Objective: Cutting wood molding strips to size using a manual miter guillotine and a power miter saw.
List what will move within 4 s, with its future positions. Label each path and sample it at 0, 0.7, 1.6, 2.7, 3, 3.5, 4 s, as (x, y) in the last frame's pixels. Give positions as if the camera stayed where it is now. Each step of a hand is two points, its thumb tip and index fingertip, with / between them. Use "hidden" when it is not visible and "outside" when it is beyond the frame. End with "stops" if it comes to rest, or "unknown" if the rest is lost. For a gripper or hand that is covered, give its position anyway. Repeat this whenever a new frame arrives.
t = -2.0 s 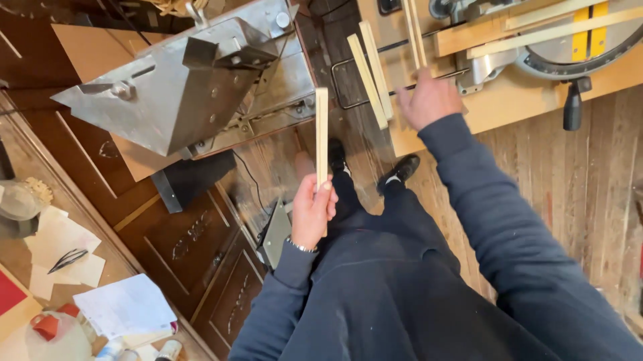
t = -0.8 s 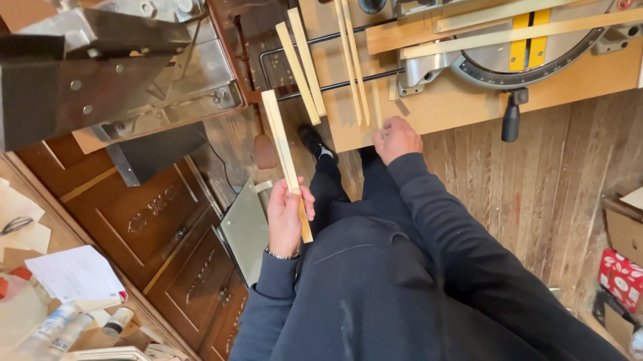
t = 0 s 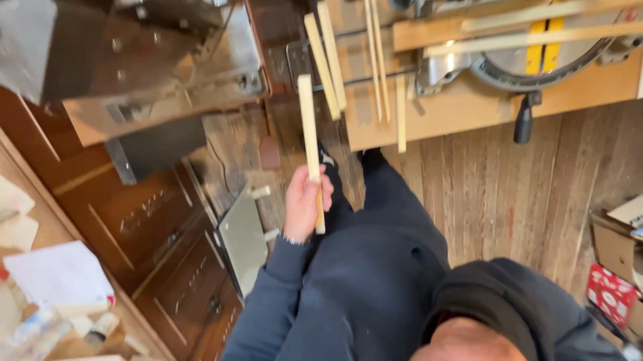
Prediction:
long pale wood molding strip: (312, 153) (349, 59) (323, 65) stops
short mitered wood molding strip: (401, 114) (401, 114) (368, 161) (257, 191) (250, 191) (212, 193) (196, 203)
short wood molding strip: (333, 55) (333, 55) (333, 55) (333, 55) (316, 84) (273, 176) (232, 185)
left hand: (314, 183)/(322, 173) (354, 79)/(346, 65) (305, 171)/(304, 168) (264, 190)/(264, 176) (260, 189)/(262, 172) (225, 194)/(229, 179) (214, 199)/(220, 186)
right hand: (492, 313)/(512, 311) (407, 209)/(432, 216) (369, 171)/(378, 170) (326, 77)/(333, 69) (328, 97)/(332, 81) (277, 172)/(266, 173) (237, 174)/(226, 170)

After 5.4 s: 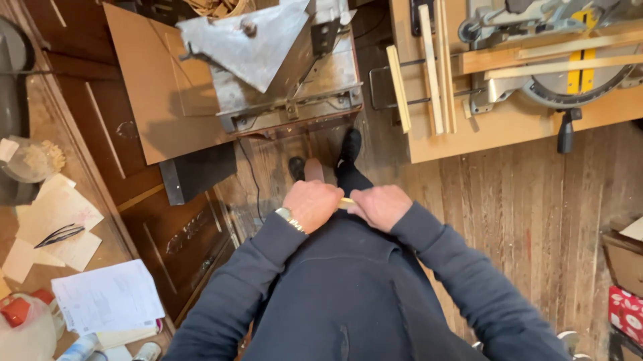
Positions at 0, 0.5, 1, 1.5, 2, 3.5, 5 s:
short mitered wood molding strip: (344, 204) (370, 166) (366, 172) (340, 198) (324, 211) (320, 209) (378, 180)
short wood molding strip: (348, 201) (407, 123) (384, 140) (332, 213) (298, 258) (283, 260) (299, 249)
left hand: (334, 200)/(330, 201) (365, 143)/(356, 119) (358, 145)/(351, 124) (333, 175)/(325, 153) (316, 190)/(308, 169) (311, 191)/(300, 172) (303, 208)/(301, 214)
right hand: (350, 211)/(365, 205) (376, 171)/(367, 171) (369, 176)/(363, 184) (339, 218)/(347, 195) (322, 233)/(332, 206) (321, 224)/(341, 208) (382, 183)/(375, 176)

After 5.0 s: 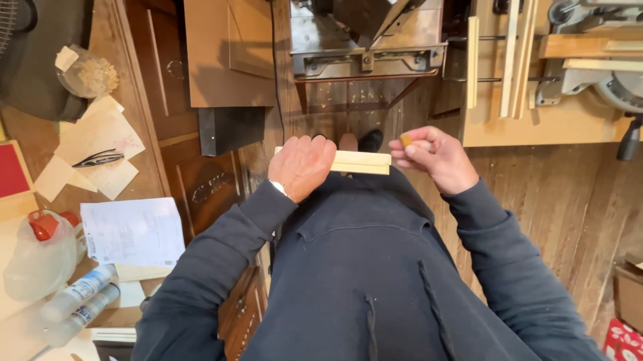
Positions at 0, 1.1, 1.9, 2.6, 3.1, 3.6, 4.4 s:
short mitered wood molding strip: (407, 142) (327, 128) (322, 112) hidden hidden hidden hidden
short wood molding strip: (337, 161) (289, 65) (310, 54) (296, 60) (302, 71) (303, 72) (308, 67)
left hand: (324, 155)/(320, 160) (274, 68)/(271, 68) (285, 63)/(289, 48) (253, 74)/(246, 59) (260, 81)/(253, 74) (263, 84)/(258, 75) (266, 77)/(262, 70)
right hand: (411, 145)/(404, 139) (304, 86)/(314, 46) (310, 80)/(332, 39) (313, 88)/(323, 48) (313, 102)/(324, 63) (312, 107)/(325, 66) (325, 101)/(331, 59)

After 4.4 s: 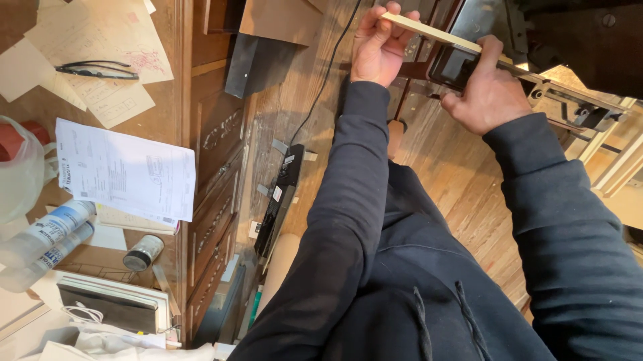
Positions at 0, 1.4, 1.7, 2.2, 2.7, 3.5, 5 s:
short wood molding strip: (449, 40) (467, 21) (467, 16) (465, 17) (454, 11) (476, 2) (482, 2)
left hand: (381, 28)/(380, 16) (449, 16)/(466, 12) (449, 11)/(466, 7) (446, 10)/(466, 7) outside outside outside
right hand: (450, 95)/(486, 43) (448, 70)/(486, 18) (450, 66)/(486, 12) (446, 66)/(484, 15) (447, 63)/(483, 11) (478, 44)/outside (485, 52)/(529, 1)

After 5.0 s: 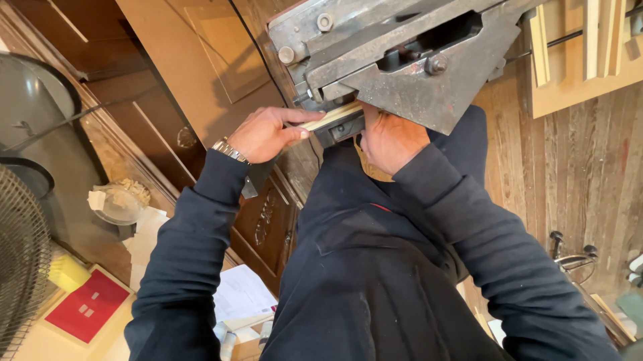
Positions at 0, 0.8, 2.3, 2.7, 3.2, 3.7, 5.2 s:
short mitered wood molding strip: hidden hidden hidden hidden (464, 179) (445, 151) (471, 159)
short wood molding strip: (334, 116) (331, 119) (212, 197) (332, 235) (497, 193) (557, 16) (567, 59)
short wood molding strip: (540, 42) (540, 42) (540, 42) (540, 42) (540, 42) (540, 42) (488, 159)
left hand: (303, 135)/(322, 114) (305, 136)/(321, 117) (205, 220)/(190, 204) (307, 261)/(313, 237) (426, 211)/(441, 198) (432, 193)/(431, 183) (444, 190)/(445, 181)
right hand: (365, 132)/(365, 89) (365, 132)/(367, 90) (377, 108)/(376, 108) (329, 153)/(336, 141) (455, 203)/(441, 197) (547, 51)/(558, 51) (485, 162)/(461, 153)

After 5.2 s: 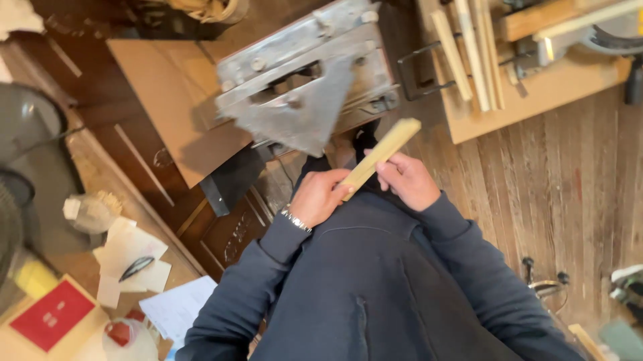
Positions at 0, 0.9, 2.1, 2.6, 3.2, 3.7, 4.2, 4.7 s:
short mitered wood molding strip: (374, 160) hidden hidden hidden hidden hidden (298, 185) (237, 120)
short wood molding strip: (382, 158) (258, 136) (263, 130) (266, 129) (269, 126) (267, 120) (260, 124) (266, 115)
left hand: (351, 186)/(354, 180) (225, 153)/(226, 149) (239, 149)/(238, 146) (239, 148)/(235, 141) (240, 144)/(233, 138) (249, 161)/(251, 161) (290, 145)/(299, 142) (232, 122)/(228, 121)
right hand: (384, 163)/(369, 156) (276, 148)/(268, 122) (286, 153)/(279, 124) (290, 152)/(281, 123) (287, 153)/(276, 122) (286, 150)/(282, 99) (289, 150)/(281, 105) (289, 161)/(281, 103)

